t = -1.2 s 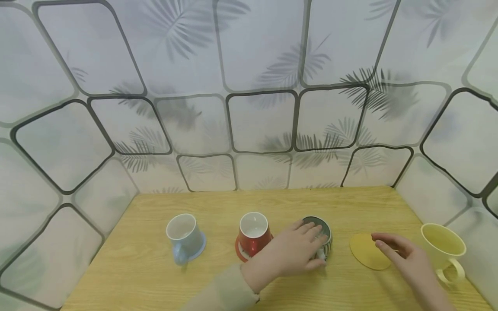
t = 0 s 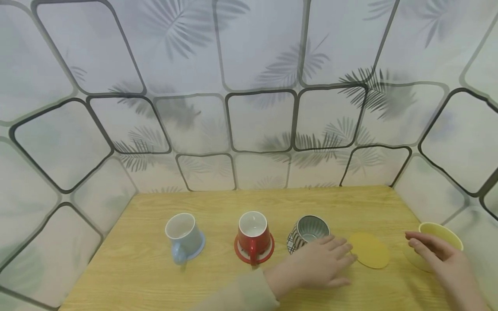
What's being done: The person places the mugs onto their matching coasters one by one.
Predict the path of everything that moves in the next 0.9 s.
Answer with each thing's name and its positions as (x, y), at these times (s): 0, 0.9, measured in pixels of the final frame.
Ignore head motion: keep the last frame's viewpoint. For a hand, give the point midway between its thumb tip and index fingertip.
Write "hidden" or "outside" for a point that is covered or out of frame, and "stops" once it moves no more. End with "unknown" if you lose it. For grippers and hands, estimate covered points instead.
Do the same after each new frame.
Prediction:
left hand: (353, 270) (364, 275)
right hand: (404, 236) (435, 238)

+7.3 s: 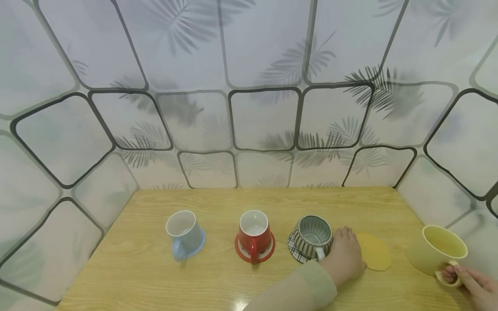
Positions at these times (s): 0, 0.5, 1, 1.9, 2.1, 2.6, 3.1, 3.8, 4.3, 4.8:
yellow mug: hidden hidden (433, 249) (422, 245) (417, 245) (408, 245) (398, 244) (385, 242) stops

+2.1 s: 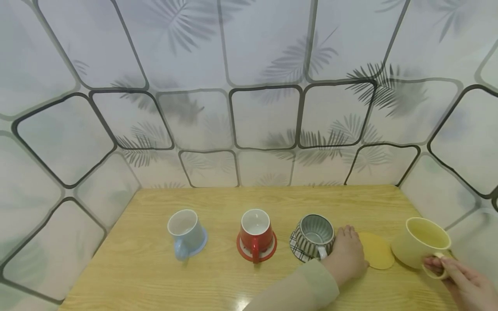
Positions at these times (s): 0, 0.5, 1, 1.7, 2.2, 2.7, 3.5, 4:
yellow mug: (421, 244) (412, 244) (401, 243) (388, 241) (385, 240) (384, 241) (383, 241) hidden
right hand: (436, 259) (424, 258) (414, 256) (399, 254) (395, 254) (392, 255) (386, 253) unknown

